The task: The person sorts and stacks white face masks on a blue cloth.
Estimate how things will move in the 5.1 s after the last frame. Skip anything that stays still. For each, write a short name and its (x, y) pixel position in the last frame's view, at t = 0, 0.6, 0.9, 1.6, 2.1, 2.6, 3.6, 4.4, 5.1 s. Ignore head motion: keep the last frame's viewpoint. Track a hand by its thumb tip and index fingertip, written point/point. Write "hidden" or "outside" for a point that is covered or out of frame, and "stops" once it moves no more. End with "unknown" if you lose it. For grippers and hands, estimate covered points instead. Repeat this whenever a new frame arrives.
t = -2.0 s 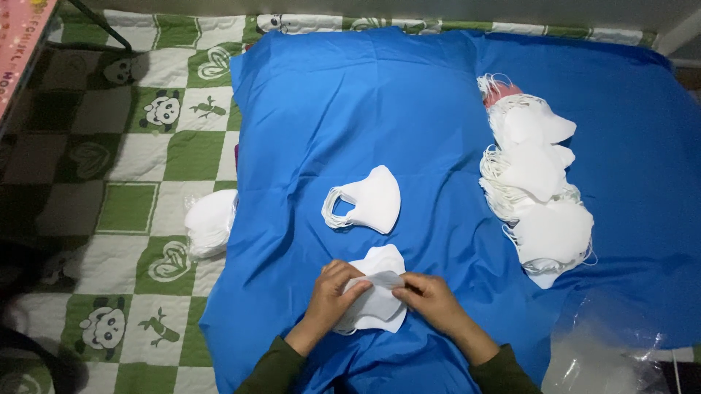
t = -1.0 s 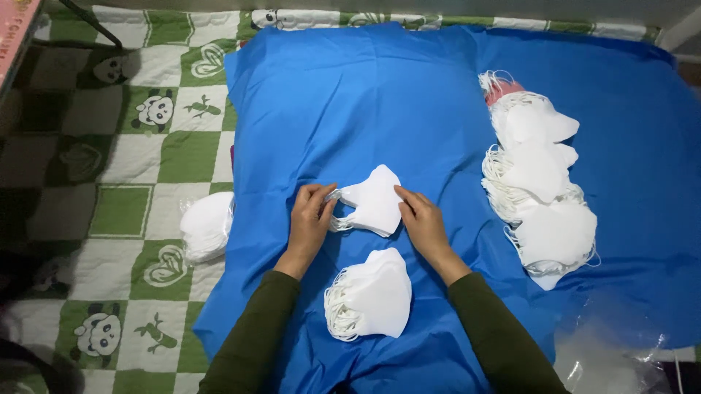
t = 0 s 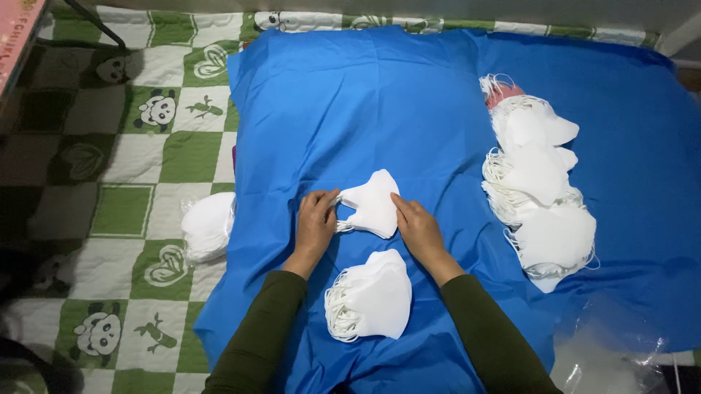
white face mask: (380, 298) (380, 298) (380, 298) (385, 297) (387, 293) (393, 230) (377, 201) stops
left hand: (332, 211)/(340, 191) (376, 291)/(378, 275) (377, 297)/(374, 275) (378, 295)/(375, 281) (377, 288)/(371, 284) (353, 229)/(352, 212) (345, 212)/(338, 188) (341, 223)/(331, 195) (384, 296)/(378, 272)
right hand: (400, 211)/(393, 193) (415, 267)/(407, 253) (403, 283)/(399, 274) (399, 296)/(398, 287) (407, 288)/(399, 279) (422, 222)/(423, 205) (406, 207)/(391, 192) (413, 208)/(409, 183) (400, 294)/(402, 279)

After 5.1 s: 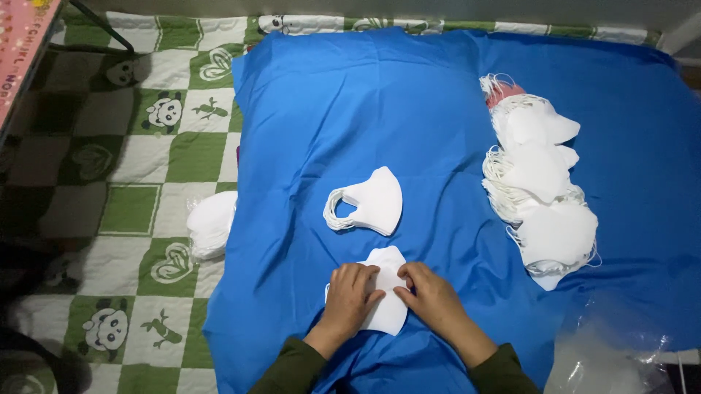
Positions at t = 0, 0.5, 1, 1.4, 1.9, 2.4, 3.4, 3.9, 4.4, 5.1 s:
white face mask: (386, 294) (384, 291) (385, 290) (386, 289) (382, 217) (377, 202) stops
left hand: (383, 293)/(378, 269) (383, 290)/(376, 271) (383, 290)/(378, 276) (373, 304)/(364, 290) (341, 215)/(336, 202) (339, 208)/(338, 187) (330, 212)/(341, 189) (373, 286)/(375, 274) (374, 295)/(374, 281) (370, 294)/(362, 292)
right hand: (400, 291)/(402, 276) (401, 290)/(401, 284) (400, 295)/(399, 285) (410, 283)/(402, 281) (409, 222)/(412, 193) (399, 203)/(396, 183) (398, 208)/(389, 193) (413, 259)/(408, 245) (403, 300)/(406, 284) (397, 305)/(395, 302)

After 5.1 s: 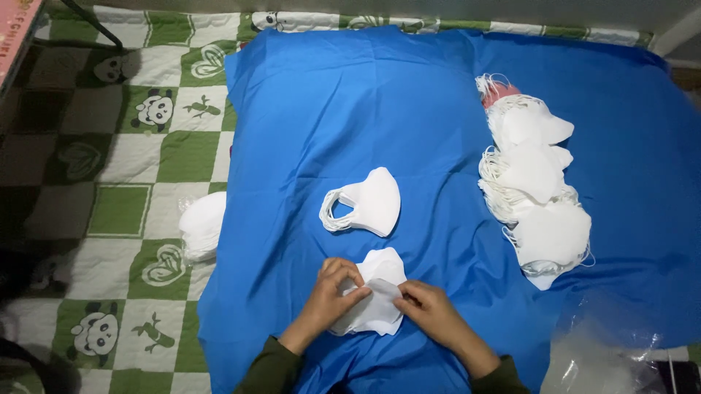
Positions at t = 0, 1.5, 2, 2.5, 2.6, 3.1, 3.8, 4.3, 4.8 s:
white face mask: (377, 298) (376, 199) stops
white face mask: hidden (379, 294) (379, 294) (379, 294) (379, 294) (379, 294) (379, 294) (379, 293) (390, 247)
left hand: (369, 293)/(360, 291) (335, 200)/(333, 188) (339, 210)/(342, 182) (342, 208)/(352, 189) (343, 208)/(352, 190) (345, 212)/(339, 180) (365, 297)/(366, 273) (368, 295)/(361, 289) (355, 245)/(358, 224)
right hand: (396, 303)/(394, 301) (403, 207)/(393, 187) (398, 211)/(389, 192) (397, 212)/(387, 195) (390, 214)/(387, 195) (388, 217)/(393, 190) (399, 300)/(407, 280) (398, 296)/(399, 291) (413, 259)/(422, 223)

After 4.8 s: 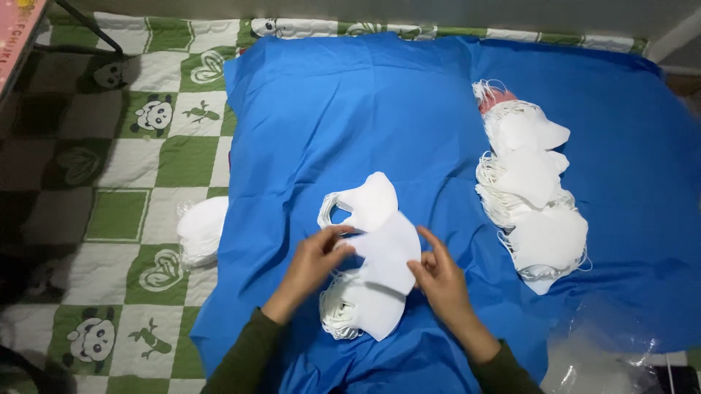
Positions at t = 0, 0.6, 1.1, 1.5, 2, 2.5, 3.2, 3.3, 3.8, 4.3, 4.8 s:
white face mask: (387, 253) (373, 205) (371, 204) (370, 205) (369, 206) (374, 208) (374, 208) (374, 208) (374, 208) (374, 208) hidden
white face mask: (377, 310) (377, 310) (377, 310) (377, 310) (377, 310) (377, 310) (377, 310) (377, 310) (381, 301) (385, 284) (375, 208)
left hand: (352, 251)/(354, 230) (332, 203)/(336, 191) (329, 205)/(338, 189) (328, 208)/(342, 193) (328, 210)/(340, 194) (336, 222)/(332, 194) (370, 301)/(371, 283) (370, 300)/(371, 282) (372, 301)/(375, 290) (353, 287)/(358, 267) (338, 206)/(337, 195)
right hand: (410, 265)/(418, 229) (394, 211)/(397, 186) (390, 211)/(388, 190) (387, 212)/(386, 192) (390, 215)/(388, 195) (399, 232)/(394, 213) (403, 300)/(406, 288) (403, 299)/(406, 287) (399, 303)/(399, 303) (411, 288)/(405, 271) (398, 212)/(394, 195)

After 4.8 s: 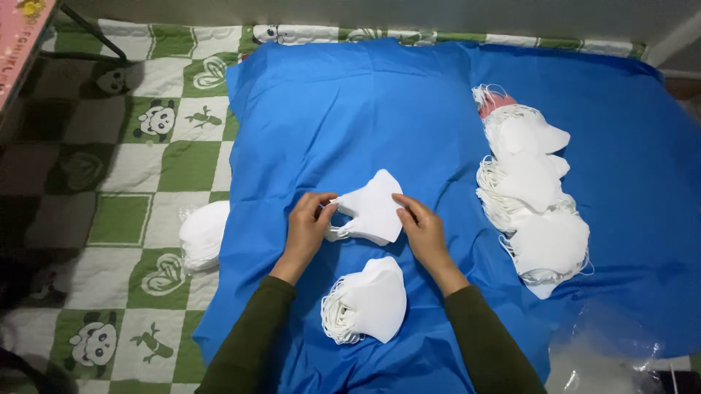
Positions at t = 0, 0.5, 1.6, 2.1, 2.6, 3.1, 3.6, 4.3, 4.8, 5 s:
white face mask: (377, 303) (377, 303) (377, 303) (377, 303) (377, 303) (377, 303) (373, 308) (382, 251) (372, 209) (371, 209)
left hand: (337, 207)/(337, 196) (332, 203)/(335, 190) (358, 222)/(348, 218) (355, 220)/(349, 220) (373, 307)/(373, 286) (371, 303)/(371, 283) (366, 300)/(358, 296) (339, 242)/(342, 225) (335, 208)/(333, 192) (332, 212)/(334, 195)
right hand: (397, 212)/(393, 196) (398, 209)/(390, 196) (387, 213)/(396, 191) (386, 219)/(397, 196) (408, 305)/(411, 279) (401, 305)/(399, 285) (393, 317)/(391, 286) (409, 256)/(402, 232) (396, 209)/(389, 193) (395, 211)/(386, 196)

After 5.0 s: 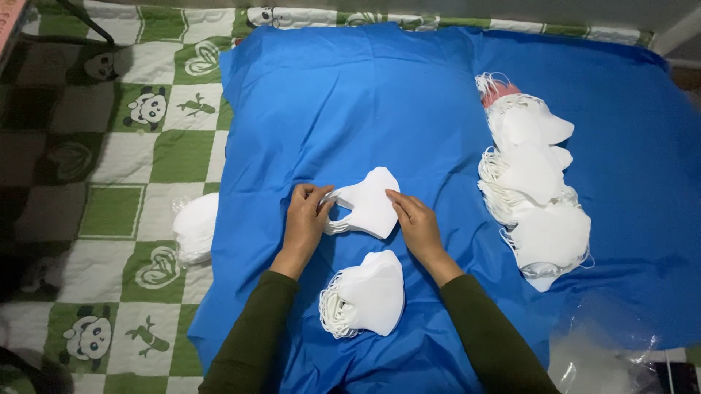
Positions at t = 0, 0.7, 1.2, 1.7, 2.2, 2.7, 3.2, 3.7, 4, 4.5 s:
white face mask: (373, 295) (373, 295) (373, 295) (373, 295) (373, 295) (377, 296) (386, 252) (376, 202) stops
left hand: (332, 206)/(333, 188) (323, 216)/(342, 193) (327, 223)/(338, 196) (332, 215)/(333, 188) (374, 291)/(376, 271) (371, 289)/(365, 284) (345, 243)/(346, 230) (337, 200)/(339, 190) (334, 202)/(336, 187) (332, 203)/(340, 187)
right hand: (396, 205)/(387, 189) (393, 209)/(383, 196) (392, 213)/(381, 196) (398, 275)/(393, 256) (395, 294)/(395, 281) (401, 285)/(398, 269) (414, 248)/(416, 224) (400, 198)/(394, 184) (396, 199)/(390, 186) (393, 201)/(388, 185)

